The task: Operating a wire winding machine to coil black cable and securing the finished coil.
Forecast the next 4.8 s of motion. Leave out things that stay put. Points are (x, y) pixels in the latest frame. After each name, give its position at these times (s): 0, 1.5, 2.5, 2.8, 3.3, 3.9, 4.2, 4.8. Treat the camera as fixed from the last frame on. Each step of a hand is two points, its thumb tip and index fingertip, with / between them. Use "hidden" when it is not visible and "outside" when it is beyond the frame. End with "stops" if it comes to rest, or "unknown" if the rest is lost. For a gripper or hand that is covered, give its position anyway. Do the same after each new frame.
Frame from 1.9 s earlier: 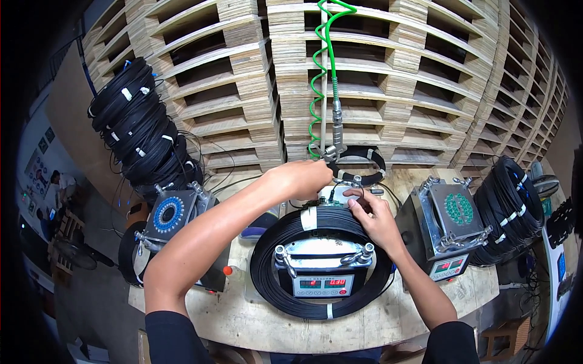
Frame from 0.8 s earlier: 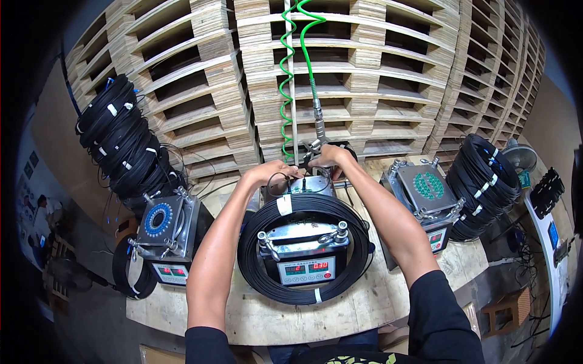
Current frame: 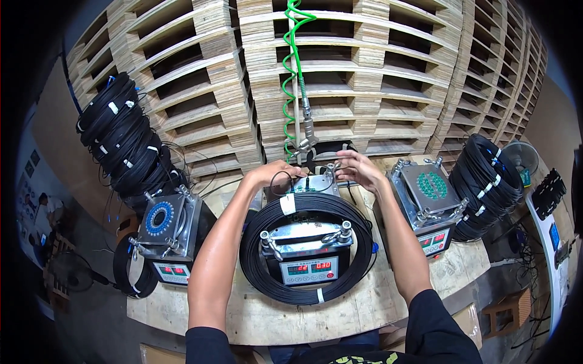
metal clamp lever: (274, 249) (274, 249) (274, 249) (274, 249) (273, 251) (259, 250) stops
left hand: (301, 172)/(305, 176) (275, 145)/(288, 158) (265, 164)/(269, 173) (260, 166)/(259, 168) (287, 250)/(277, 246) (264, 249)/(261, 240) (257, 250)/(254, 250) (264, 247)/(256, 247)
right hand: (341, 160)/(337, 156) (335, 166)/(341, 153) (329, 187)/(337, 154) (327, 189)/(336, 155) (349, 172)/(352, 153) (368, 223)/(366, 210) (363, 225)/(361, 212) (360, 228)/(359, 212)

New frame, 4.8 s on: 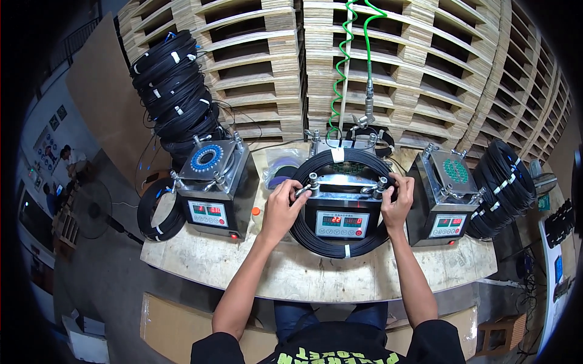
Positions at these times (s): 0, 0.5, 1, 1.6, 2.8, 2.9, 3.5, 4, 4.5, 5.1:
metal clamp lever: (369, 190) (373, 194) (387, 191) stops
left hand: (305, 191)/(297, 191) (301, 189)/(296, 191) (299, 190)/(295, 192) (300, 188)/(296, 189) (301, 187)/(288, 171) (300, 187)/(287, 171) (282, 180)/(287, 170) (288, 172)/(290, 179) (297, 188)/(290, 185) (296, 165)/(290, 174)
right hand: (390, 189)/(391, 174) (367, 203)/(374, 198) (390, 192)/(395, 194) (392, 191)/(395, 190) (357, 231)/(353, 205) (357, 231)/(353, 204) (404, 182)/(403, 171) (399, 171)/(385, 169) (389, 190)/(395, 186) (394, 165)/(396, 168)

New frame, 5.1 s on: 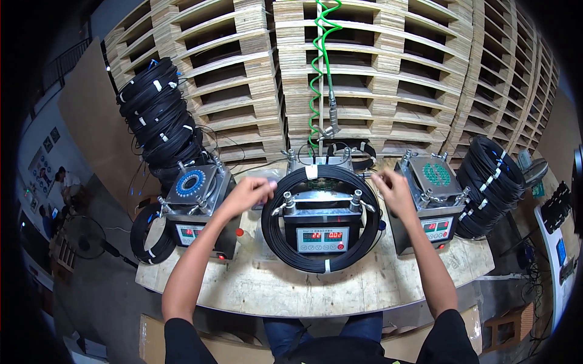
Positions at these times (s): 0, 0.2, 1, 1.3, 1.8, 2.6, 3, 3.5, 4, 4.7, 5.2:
left hand: (277, 185)/(272, 194) (280, 149)/(282, 159) (288, 154)/(278, 151) (290, 155)/(284, 153) (292, 153)/(290, 151) (291, 154)/(289, 156) (289, 158)/(286, 156) (290, 156)/(284, 149) (293, 158)/(283, 146) stops
right hand: (373, 177)/(377, 180) (365, 150)/(364, 151) (356, 150)/(360, 143) (348, 154)/(352, 148) (354, 152)/(355, 150) (354, 154)/(359, 156) (354, 155)/(356, 154) (354, 155)/(356, 151) (353, 158)/(357, 148) (350, 156)/(354, 147) (350, 155)/(353, 145)

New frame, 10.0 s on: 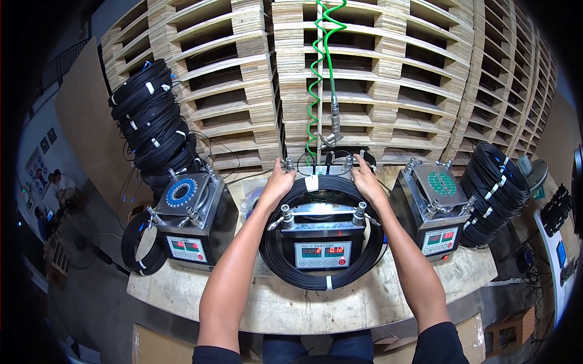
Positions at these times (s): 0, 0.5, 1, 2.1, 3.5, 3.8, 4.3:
left hand: (293, 173)/(278, 159) (295, 175)/(284, 158) (293, 173)/(279, 154) (286, 152)/(275, 159) stops

